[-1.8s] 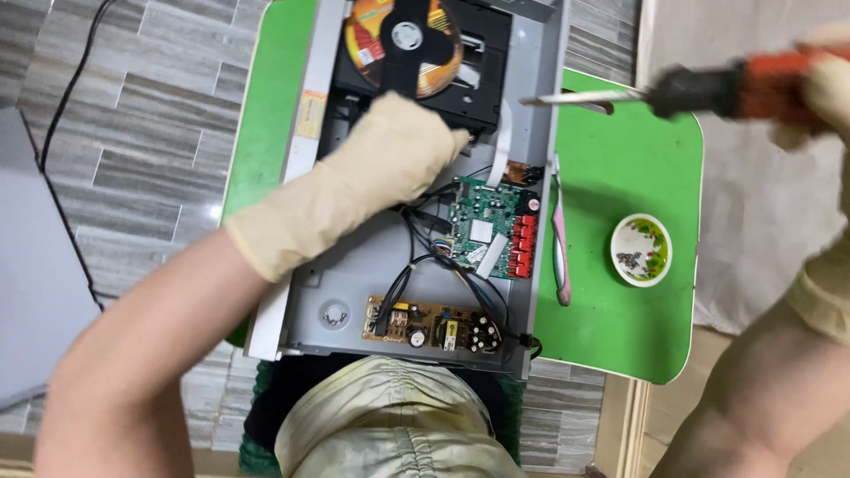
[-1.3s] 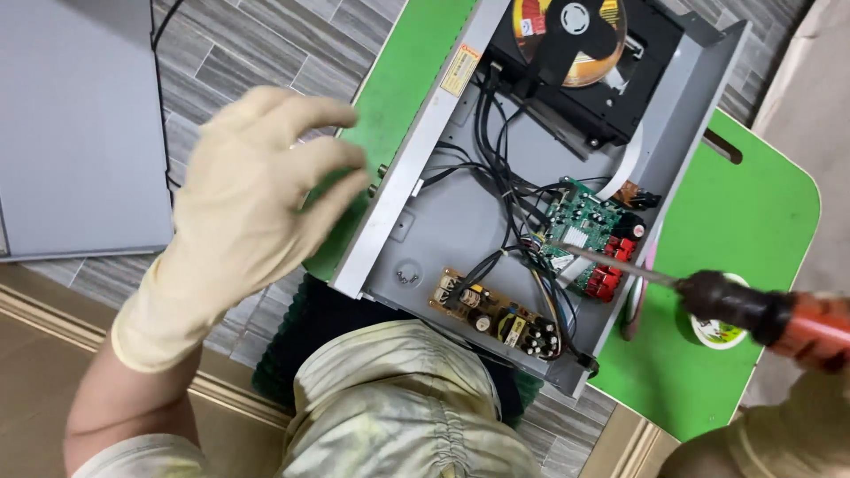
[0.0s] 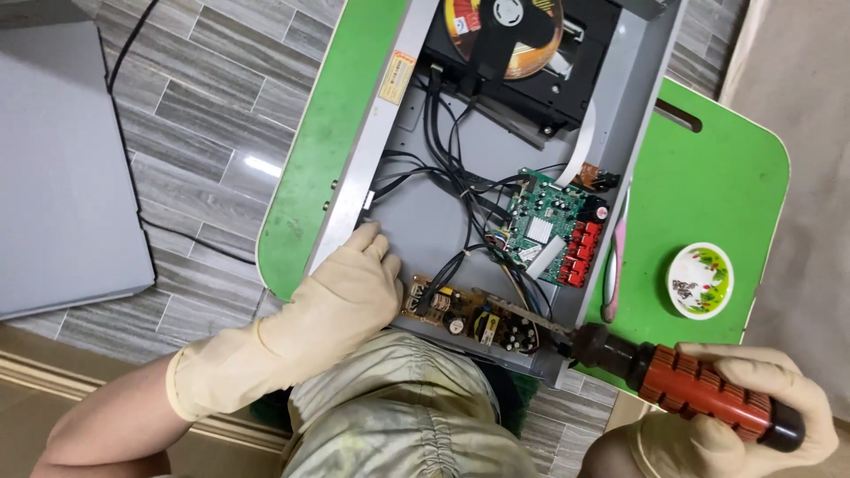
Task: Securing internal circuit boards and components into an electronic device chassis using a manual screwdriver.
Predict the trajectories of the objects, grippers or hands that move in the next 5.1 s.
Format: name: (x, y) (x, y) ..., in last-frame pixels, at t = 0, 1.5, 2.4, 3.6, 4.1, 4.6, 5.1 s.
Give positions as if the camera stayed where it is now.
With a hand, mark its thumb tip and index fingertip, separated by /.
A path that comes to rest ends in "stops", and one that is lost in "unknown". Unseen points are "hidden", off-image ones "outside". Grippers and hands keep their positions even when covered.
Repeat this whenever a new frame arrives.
orange and black screwdriver: (644, 369) (624, 386) (610, 399) (648, 343) (637, 355) stops
small metal screw: hidden (461, 283) (481, 301) (437, 217) stops
left hand: (375, 277)/(370, 284) (458, 290)/(462, 279) (476, 308)/(482, 299) (374, 264)/(366, 261) (364, 271)/(361, 282) (388, 239)/(382, 265) (394, 227)/(396, 234)
right hand: (699, 409)/(731, 368) (698, 416)/(713, 426) (668, 419)/(653, 398) (726, 392)/(728, 355) (711, 414)/(731, 367) (706, 416)/(732, 369) (704, 418)/(729, 373)

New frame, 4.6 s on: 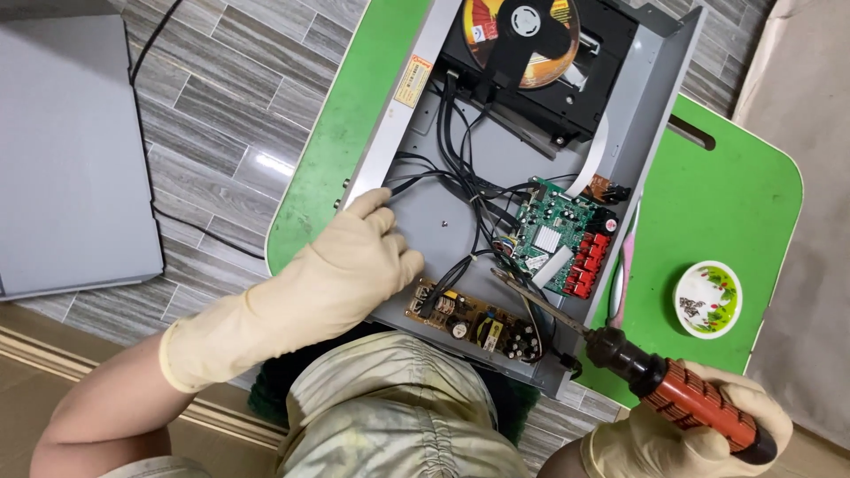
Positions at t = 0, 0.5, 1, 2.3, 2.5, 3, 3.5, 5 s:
orange and black screwdriver: (640, 369) (636, 371) (642, 370) (633, 399) (637, 405) (646, 414) (643, 423) (723, 373)
small metal screw: (445, 223) (445, 223) hidden (485, 295) (491, 298) (494, 312) (499, 309) hidden
left hand: (395, 242)/(388, 267) (402, 230)/(404, 238) (425, 213)/(423, 220) (483, 302)/(490, 290) (486, 300)/(491, 289) (496, 318)/(497, 306) (501, 321)/(505, 298) (535, 94)/(565, 73)
right hand: (710, 438)/(737, 392) (707, 440)/(734, 395) (702, 400)/(734, 394) (704, 429)/(703, 439) (711, 449)/(670, 430) (706, 465)/(686, 457) (795, 459)/(735, 424) (726, 415)/(730, 363)

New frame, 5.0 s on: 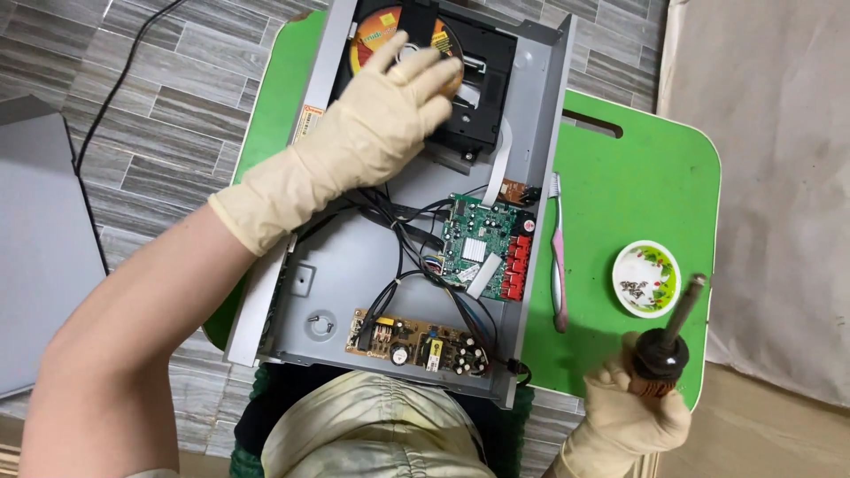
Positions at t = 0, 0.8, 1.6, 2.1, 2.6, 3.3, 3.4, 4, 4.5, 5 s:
orange and black screwdriver: (660, 352) (629, 217) (525, 70) (536, 68) (542, 68) (542, 67) (539, 66) (539, 67) (567, 97) (538, 184)
left hand: (425, 122)/(447, 99) (433, 136)/(475, 112) (422, 151)/(432, 152) (429, 145)/(427, 144) (415, 136)/(430, 135) (416, 153)/(421, 162) (412, 151)/(416, 160) (405, 147)/(410, 153) (397, 150)/(406, 158) (396, 153)/(405, 160)
right hand: (669, 394)/(665, 341) (566, 253)/(584, 241) (491, 98)/(505, 100) (501, 97)/(512, 99) (503, 93)/(515, 96) (505, 97)/(514, 95) (504, 98)/(512, 98) (502, 95)/(511, 95) (541, 158)/(553, 121) (560, 219)/(560, 178)

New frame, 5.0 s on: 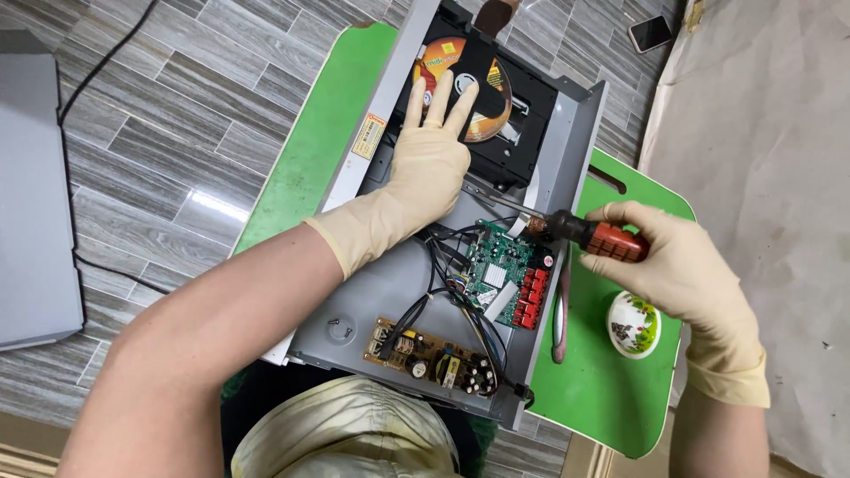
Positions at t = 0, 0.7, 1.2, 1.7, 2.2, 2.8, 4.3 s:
orange and black screwdriver: (571, 227) (558, 196) (533, 166) (532, 143) (537, 133) (544, 147) (556, 156)
right hand: (587, 262)/(591, 225) (582, 226)/(580, 184) (560, 184)/(549, 161) (543, 148)/(554, 145) (561, 93)/(566, 112) (557, 137)/(574, 137) (552, 140)/(580, 150)

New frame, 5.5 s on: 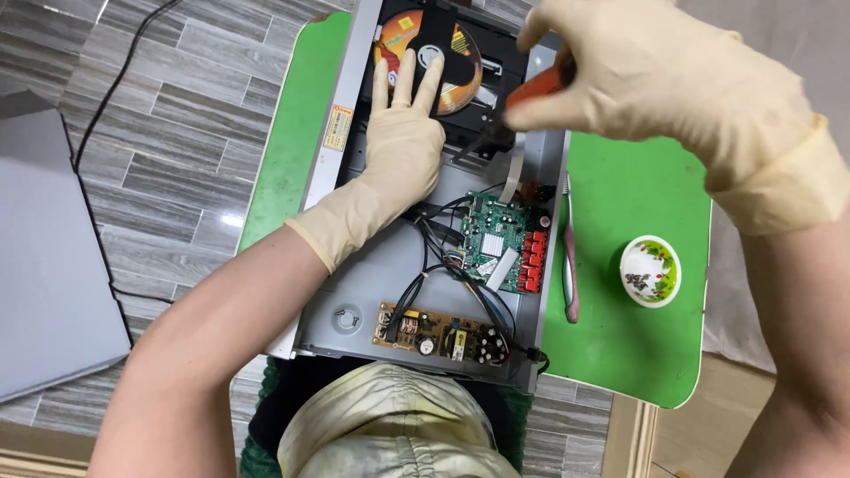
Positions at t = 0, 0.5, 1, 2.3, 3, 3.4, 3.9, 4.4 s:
orange and black screwdriver: (515, 113) (526, 120) (606, 232) (587, 121) (567, 117) (563, 115) (567, 114) (564, 98)
small metal screw: hidden hidden hidden (488, 155) (488, 155) (488, 155) (487, 153) (459, 146)
left hand: (418, 147)/(426, 157) (417, 151)/(424, 162) (381, 168)/(369, 146) (488, 265)/(474, 203) (504, 248)/(480, 195) (510, 249)/(482, 190) (510, 247)/(481, 192) (465, 287)/(447, 214)
right hand: (515, 124)/(528, 51) (528, 95)/(578, 105) (674, 230)/(661, 186) (625, 82)/(626, 83) (593, 82)/(590, 88) (583, 81)/(591, 84) (593, 81)/(594, 83) (608, 54)/(608, 51)

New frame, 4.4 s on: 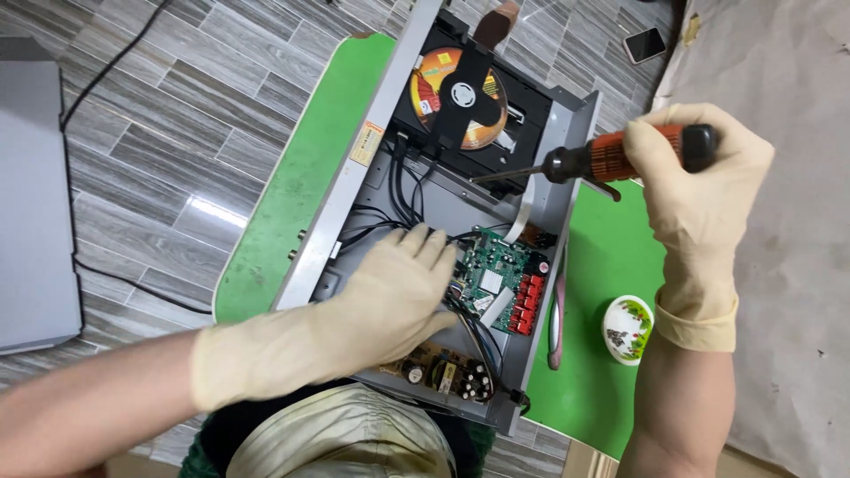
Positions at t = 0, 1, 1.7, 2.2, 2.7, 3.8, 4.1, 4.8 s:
orange and black screwdriver: (591, 159) (602, 151) (589, 153) (584, 146) (580, 141) (509, 121) (502, 115) (472, 110)
small metal screw: (473, 181) (464, 196) (443, 215) (439, 212) (436, 204) (416, 176) (417, 175) hidden
left hand: (465, 319)/(458, 245) (416, 157)/(411, 170) (426, 175)/(436, 133) (401, 174)/(418, 162) (402, 180)/(392, 194) (392, 202)/(397, 199) stops
right hand: (639, 130)/(639, 127) (665, 120)/(642, 124) (643, 121)/(621, 119) (636, 118)/(612, 115) (633, 113)/(613, 111) (535, 97)/(536, 91) (517, 92)/(524, 85) (474, 121)/(513, 102)

